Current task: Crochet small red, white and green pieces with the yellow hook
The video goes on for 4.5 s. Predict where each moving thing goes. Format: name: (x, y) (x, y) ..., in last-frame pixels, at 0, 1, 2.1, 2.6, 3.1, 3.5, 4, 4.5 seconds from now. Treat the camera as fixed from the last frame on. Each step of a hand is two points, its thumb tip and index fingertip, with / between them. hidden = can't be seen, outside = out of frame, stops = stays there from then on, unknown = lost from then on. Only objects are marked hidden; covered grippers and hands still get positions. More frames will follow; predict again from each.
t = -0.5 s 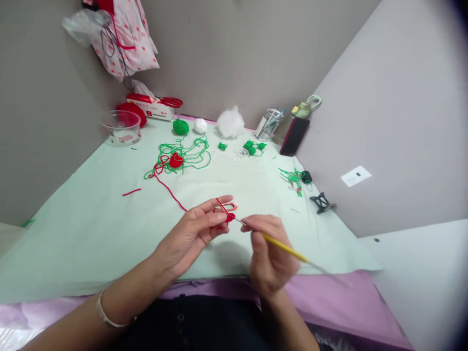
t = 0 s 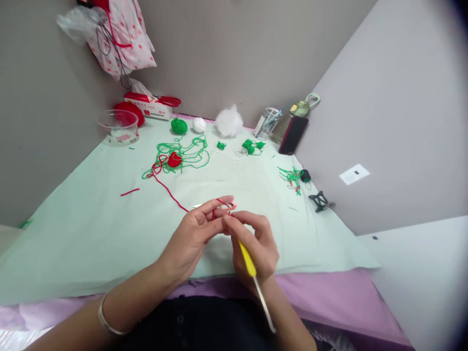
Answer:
yellow crochet hook: (248, 260) (270, 235) (276, 219) (276, 216) (280, 243) (276, 233) (274, 230) (286, 225)
small red crochet piece: (227, 218) (235, 223) (232, 222) (231, 224) (232, 222) (235, 225) (236, 224) (227, 221)
right hand: (236, 228)/(228, 220) (247, 220)/(240, 215) (254, 217)/(243, 215) (258, 216)/(247, 216) (249, 227)/(239, 220) (243, 224)/(234, 217) (251, 219)/(242, 215) (256, 219)/(247, 215)

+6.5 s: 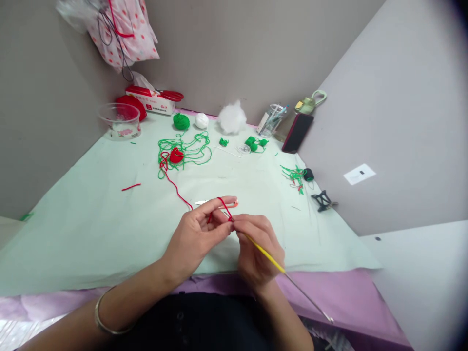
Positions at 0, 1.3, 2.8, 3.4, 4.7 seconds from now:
yellow crochet hook: (268, 255) (281, 227) (282, 223) (285, 220) (285, 235)
left hand: (239, 221)/(237, 202) (244, 225)/(242, 195) (239, 213)/(237, 191) (239, 216)/(241, 202) (227, 214)/(232, 203)
right hand: (242, 228)/(233, 225) (258, 221)/(251, 218) (257, 214)/(251, 211) (263, 215)/(252, 213) (255, 221)/(247, 216)

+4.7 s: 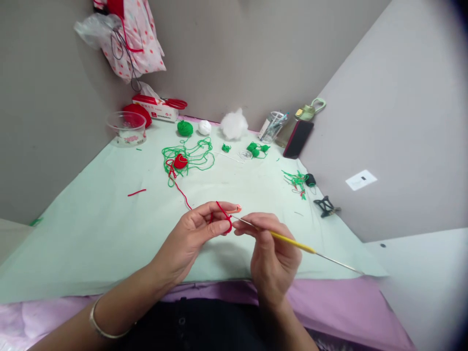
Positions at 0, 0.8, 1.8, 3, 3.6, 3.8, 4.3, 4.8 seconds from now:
yellow crochet hook: (291, 242) (293, 231) (285, 231) (243, 178) (234, 195) (230, 202) (223, 210) (229, 204)
small red crochet piece: (228, 227) (228, 228) (227, 232) (223, 183) (222, 184) (220, 186) stops
long red yarn strand: (184, 195) (184, 196) (183, 196) (174, 180) (176, 181) stops
left hand: (233, 220)/(237, 209) (234, 222)/(236, 213) (234, 224)/(236, 207) (226, 181)/(219, 182) (228, 183)/(221, 184) (228, 185)/(219, 184) (221, 197)/(218, 193) (221, 195)/(216, 192)
right hand: (260, 228)/(254, 222) (267, 224)/(257, 223) (258, 225)/(248, 224) (216, 189)/(219, 188) (232, 177)/(232, 183) (230, 176)/(232, 185) (224, 180)/(232, 190) (221, 178)/(227, 190)

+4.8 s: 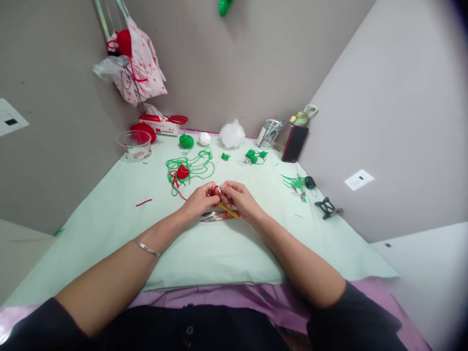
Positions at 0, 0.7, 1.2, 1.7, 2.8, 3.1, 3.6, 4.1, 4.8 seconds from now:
yellow crochet hook: (228, 210) (226, 197) hidden hidden hidden hidden hidden (216, 183) (217, 183)
left hand: (220, 201)/(215, 198) (224, 191)/(223, 195) (223, 192)/(214, 193) (225, 194)/(218, 193) (222, 190)/(217, 194) (222, 191)/(217, 196) (221, 194)/(214, 195) (220, 191)/(213, 191) (218, 196)/(210, 191)
right hand: (218, 185)/(225, 197) (223, 185)/(223, 189) (222, 193)/(217, 197) (221, 192)/(222, 194) (220, 193)/(220, 195) (219, 193)/(219, 195) (221, 193)/(222, 197) stops

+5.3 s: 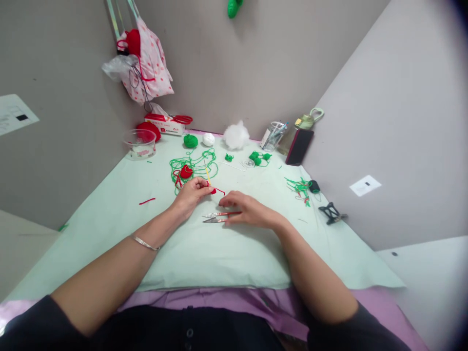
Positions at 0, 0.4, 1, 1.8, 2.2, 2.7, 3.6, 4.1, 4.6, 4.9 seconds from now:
yellow crochet hook: (207, 175) (202, 175) (209, 178) (235, 198) (257, 215) (265, 230) (276, 230) (274, 241) (263, 227) (262, 232)
small red crochet piece: (213, 191) (208, 186) (215, 191) (231, 216) (231, 209) (228, 222) (246, 228) (241, 232) (236, 227) (234, 228)
long red yarn strand: (179, 182) (177, 181) (179, 185) (185, 195) (182, 201) (185, 201) (204, 211) (187, 199) (192, 203) (190, 202)
red-handled thread snips: (222, 217) (228, 197) (230, 190) (237, 194) (241, 197) stops
left hand: (217, 189)/(206, 186) (206, 175)/(207, 174) (218, 187)/(208, 187) (235, 204)/(232, 203) (226, 225)/(228, 186) (231, 221)/(227, 196) (176, 193)/(182, 175) (239, 224)/(237, 224) (238, 225)/(242, 210) (238, 221)/(236, 202)
right hand: (224, 216)/(222, 206) (231, 195)/(225, 202) (228, 189)/(229, 198) unknown

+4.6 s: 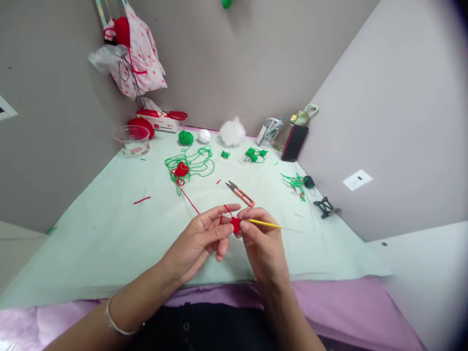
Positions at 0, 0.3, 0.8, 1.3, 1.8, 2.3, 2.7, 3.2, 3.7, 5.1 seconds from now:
yellow crochet hook: (263, 223) (262, 228) (293, 212) (295, 191) (230, 195) (235, 196) (234, 195) (234, 195) (230, 197) (230, 200)
small red crochet piece: (235, 224) (234, 225) (257, 212) (260, 201) (220, 218) (225, 220) (226, 220) (225, 221) (223, 222) (223, 225)
long red yarn strand: (189, 201) (187, 200) (183, 199) (183, 208) stops
left hand: (238, 222)/(241, 206) (238, 218)/(235, 199) (223, 226)/(213, 217) (121, 190)/(128, 177) (203, 156)/(203, 150) (211, 113)/(210, 111) (225, 98)/(220, 99) (226, 94)/(222, 99) (208, 161)/(209, 157) (188, 178)/(189, 183)
right hand: (237, 222)/(243, 220) (236, 223)/(237, 221) (264, 207)/(264, 205) (265, 193)/(260, 193) (216, 213)/(214, 211) (223, 215)/(218, 213) (223, 213)/(218, 211) (222, 213)/(216, 211) (220, 216)/(214, 213) (219, 218)/(214, 215)

